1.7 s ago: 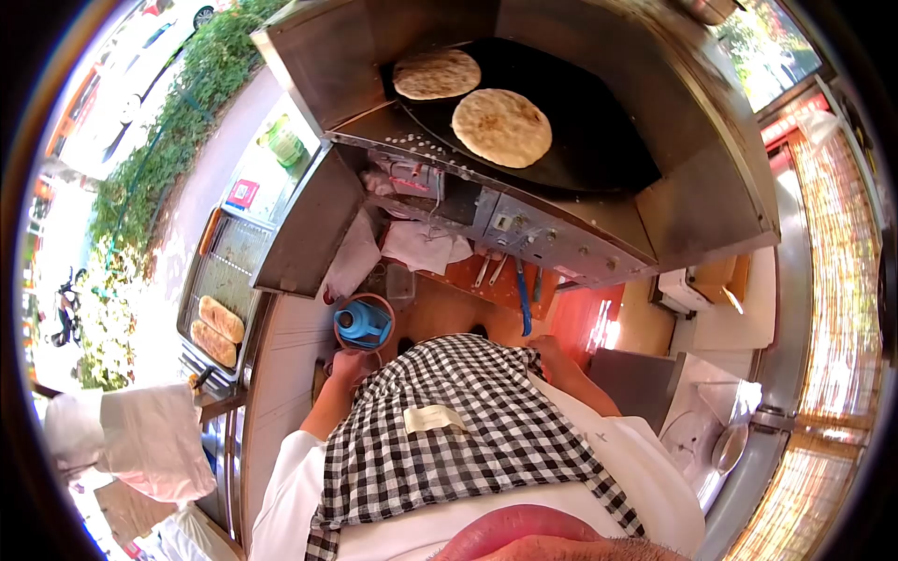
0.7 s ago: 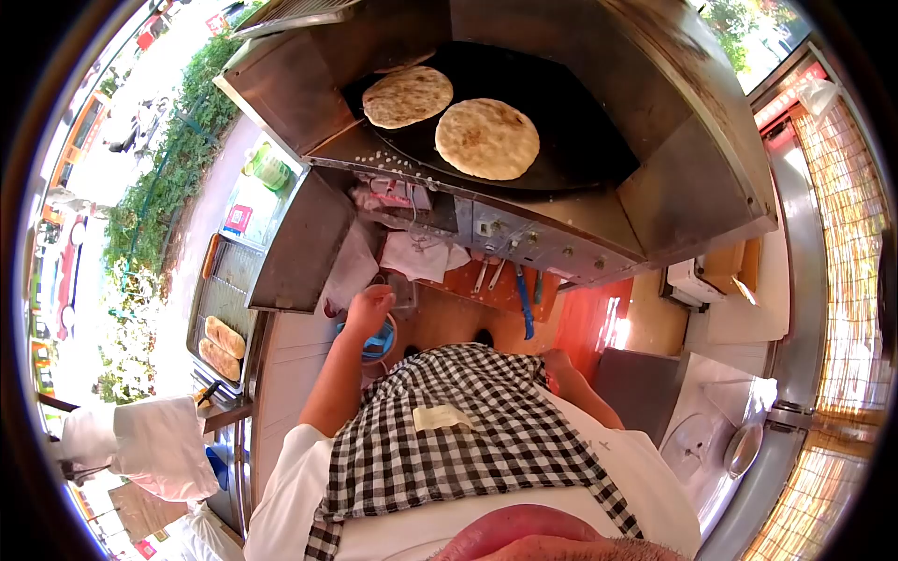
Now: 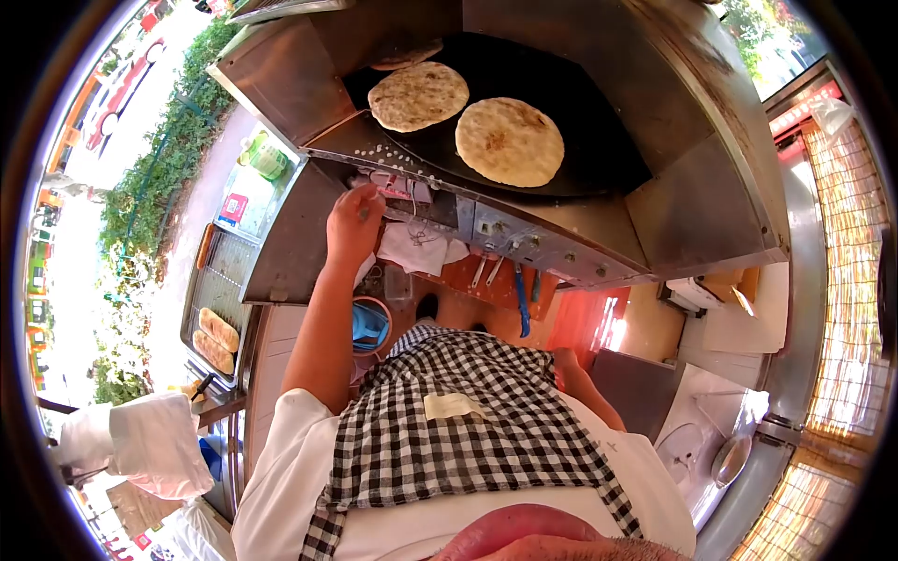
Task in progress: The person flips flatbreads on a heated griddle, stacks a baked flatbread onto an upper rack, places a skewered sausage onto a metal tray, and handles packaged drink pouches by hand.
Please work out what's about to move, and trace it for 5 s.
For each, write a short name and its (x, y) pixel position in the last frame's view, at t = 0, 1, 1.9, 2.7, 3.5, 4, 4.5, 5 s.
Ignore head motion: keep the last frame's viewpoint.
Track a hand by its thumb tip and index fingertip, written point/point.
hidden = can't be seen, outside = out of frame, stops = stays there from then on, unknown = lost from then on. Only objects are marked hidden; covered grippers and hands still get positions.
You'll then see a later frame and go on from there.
round baked flatbread: (407, 55) (407, 55) (407, 55) (407, 55) (407, 55) (398, 80) (397, 99) (400, 90)
left hand: (379, 201)/(372, 189) (420, 110)/(428, 95) (447, 125)/(465, 116) (418, 113)/(420, 102) (372, 108)/(372, 101) (399, 113)/(402, 102) (394, 143)/(400, 130) (389, 98)/(389, 93)
right hand: (546, 351)/(546, 358) (523, 375)/(523, 375) (521, 349)/(523, 357) (531, 346)/(526, 355) (529, 348)/(528, 353) (525, 348)/(526, 356) (525, 353)/(525, 358) (527, 348)/(529, 348)

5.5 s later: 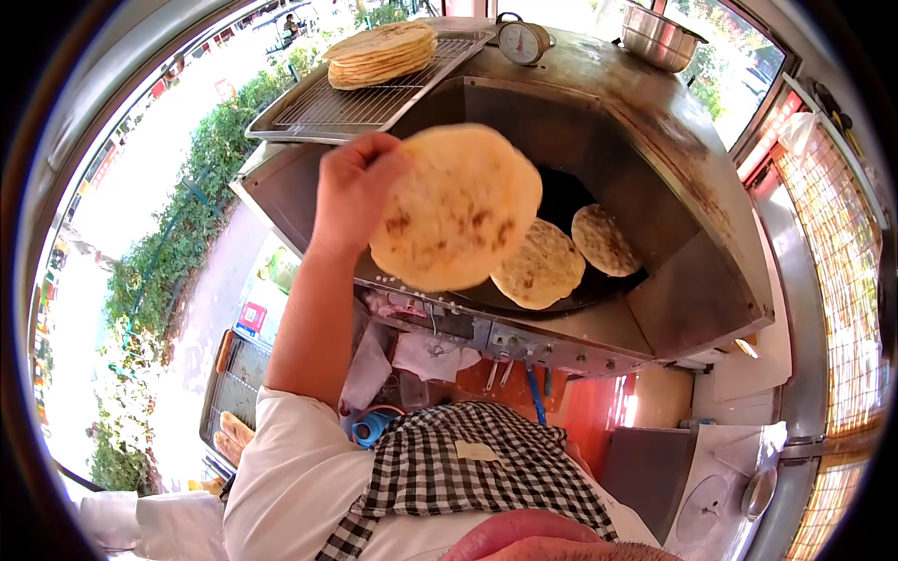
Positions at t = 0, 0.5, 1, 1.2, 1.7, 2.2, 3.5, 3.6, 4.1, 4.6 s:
round baked flatbread: (455, 208) (374, 37) (376, 38) (380, 37) (374, 42) (374, 42) (374, 42) hidden hidden hidden
left hand: (402, 155)/(403, 156) (320, 32)/(315, 37) (328, 45)/(328, 35) (334, 38)/(322, 42) (331, 179)/(323, 159) (412, 366)/(411, 353) (383, 434)/(383, 438) (374, 437)/(374, 440) (361, 451)/(358, 455) (360, 441)/(359, 447)
right hand: (548, 446)/(548, 450) (547, 429)/(547, 435) (540, 430)/(541, 436) (538, 427)/(539, 434) (542, 439)/(542, 447) (552, 441)/(553, 447) (548, 462)/(549, 468) (541, 462)/(542, 470) (522, 473)/(529, 483) (512, 434)/(511, 437)

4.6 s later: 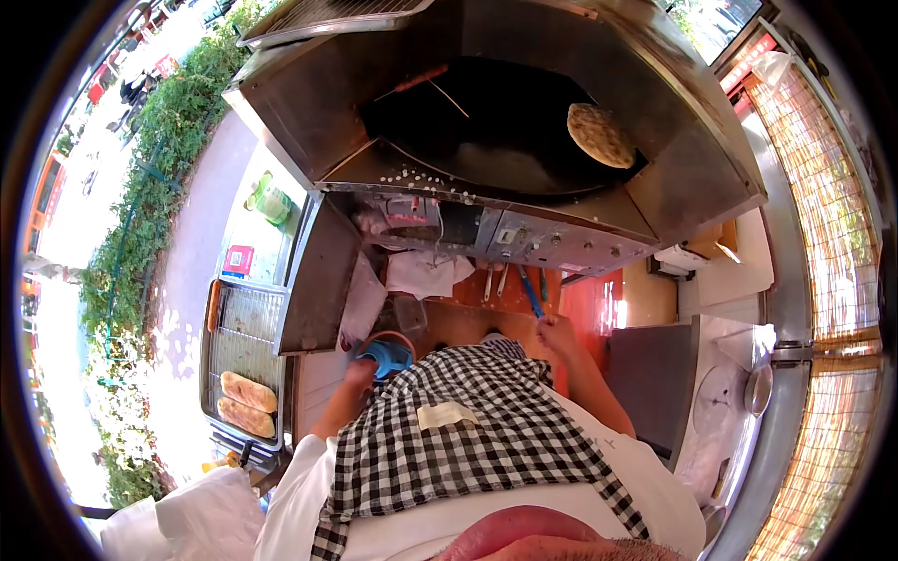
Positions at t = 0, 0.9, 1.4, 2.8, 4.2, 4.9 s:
skewered sausage: (421, 77) (421, 77) (421, 77) (443, 92) (293, 274) (231, 328)
bare wooden skewer: (449, 98) (449, 98) (465, 105) (457, 112) (467, 175) (460, 214)
left hand: (377, 364)/(377, 371) (383, 262)/(382, 260) (393, 221)/(389, 223) (410, 122)/(405, 124) (283, 328)/(281, 327) (228, 283)/(228, 284)
right hand: (538, 324)/(537, 328) (537, 178)/(537, 177) (507, 111)/(509, 111) (484, 103)/(484, 104) (443, 178)/(447, 183) (424, 214)/(425, 220)

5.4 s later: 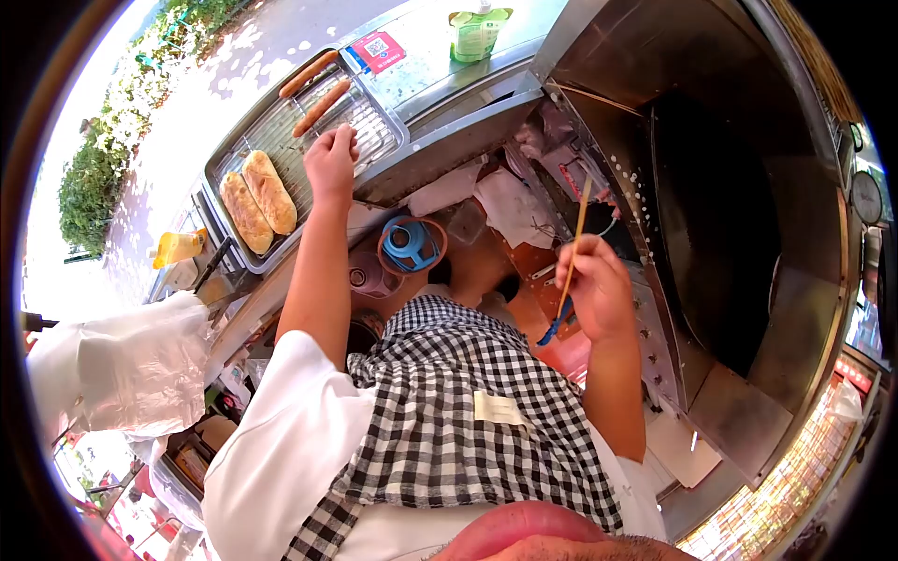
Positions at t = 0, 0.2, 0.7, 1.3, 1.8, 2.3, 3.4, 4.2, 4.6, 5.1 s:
bare wooden skewer: (572, 250) (505, 160) (543, 134) (601, 101) stops
left hand: (345, 126)/(355, 134) (334, 175)/(343, 181) (398, 210)/(403, 212) (552, 135)/(547, 127) (517, 200)/(511, 187) (395, 279)/(390, 274) (366, 267)/(366, 268) (435, 312)/(434, 309) (448, 321)/(443, 322) (449, 324)/(446, 323)
right hand: (581, 256)/(577, 247) (511, 164)/(508, 157) (554, 143)/(552, 134) (621, 144)/(620, 135) (563, 272)/(555, 272) (552, 329)/(547, 332) (542, 355)/(541, 360) (566, 397)/(565, 398) (563, 394)/(561, 394) (579, 394)/(574, 403)

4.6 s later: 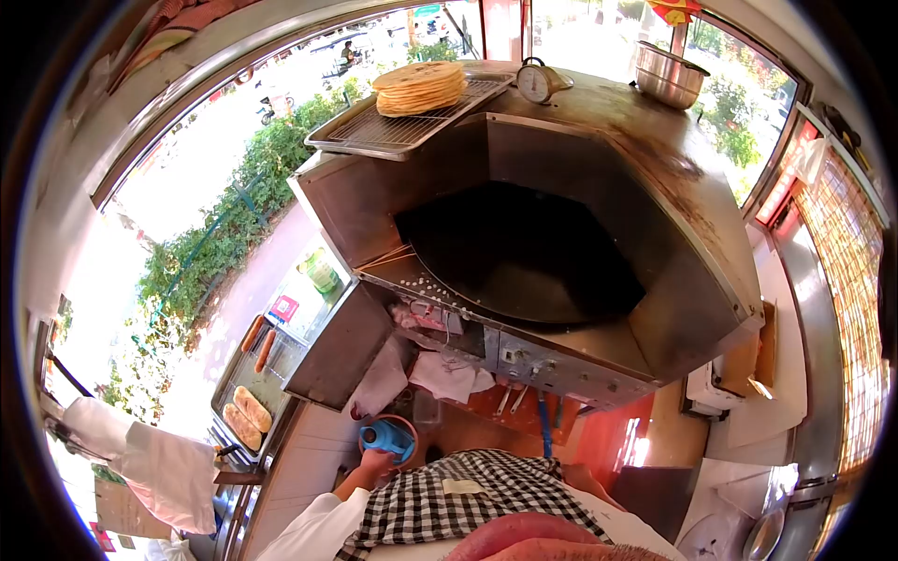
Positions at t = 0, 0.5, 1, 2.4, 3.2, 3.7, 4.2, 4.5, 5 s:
left hand: (394, 454)/(394, 458) (399, 457)/(399, 460) (403, 470)/(404, 475) (379, 487)/(382, 491) (363, 515)/(365, 517) (355, 530)/(358, 533) (377, 522)/(380, 524) (377, 525)/(379, 528) (380, 532)/(384, 536)
right hand: (559, 470)/(558, 472) (564, 458)/(564, 467) (566, 462)/(565, 469) (547, 468)/(548, 470) (517, 490)/(517, 489) (509, 490)/(508, 489) (526, 465)/(528, 472) (527, 457)/(528, 463) (513, 460)/(515, 466)

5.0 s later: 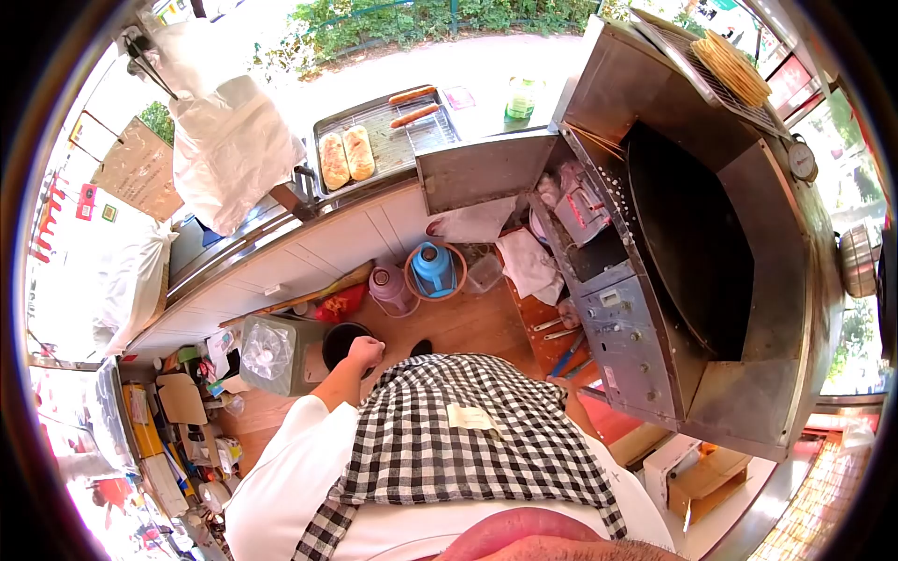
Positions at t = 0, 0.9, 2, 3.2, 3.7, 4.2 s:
left hand: (384, 344)/(384, 350) (383, 335)/(383, 340) (387, 332)/(385, 334) (384, 363)/(385, 368) (356, 378)/(356, 381) (315, 404)/(318, 407)
right hand: (554, 379)/(550, 385) (545, 387)/(542, 391) (520, 421)/(518, 420) (545, 376)/(545, 381) (531, 338)/(529, 340) (465, 324)/(464, 328)

